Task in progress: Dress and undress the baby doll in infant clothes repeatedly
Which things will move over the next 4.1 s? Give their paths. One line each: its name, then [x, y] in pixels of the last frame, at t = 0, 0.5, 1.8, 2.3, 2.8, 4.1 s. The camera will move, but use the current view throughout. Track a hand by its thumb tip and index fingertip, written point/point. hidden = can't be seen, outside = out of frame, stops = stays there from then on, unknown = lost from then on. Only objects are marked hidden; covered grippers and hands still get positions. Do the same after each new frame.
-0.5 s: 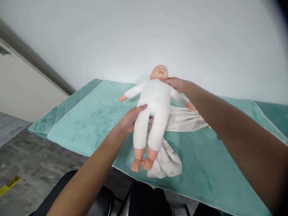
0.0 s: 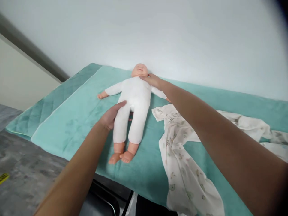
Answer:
baby doll with white body: [152, 105] [133, 101] stops
cream floral baby garment: [180, 147] [180, 140] hidden hidden hidden hidden
white baby garment with teal prints: [272, 143] [272, 143] [272, 143] [272, 143] [281, 145] outside

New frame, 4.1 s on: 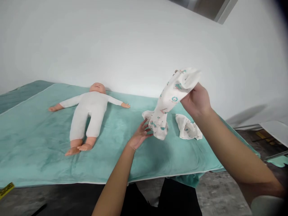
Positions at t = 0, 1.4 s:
white baby garment with teal prints: [173, 96] [214, 121]
left hand: [148, 131]/[147, 120] [188, 117]/[187, 118]
right hand: [188, 79]/[182, 75] [230, 113]/[217, 109]

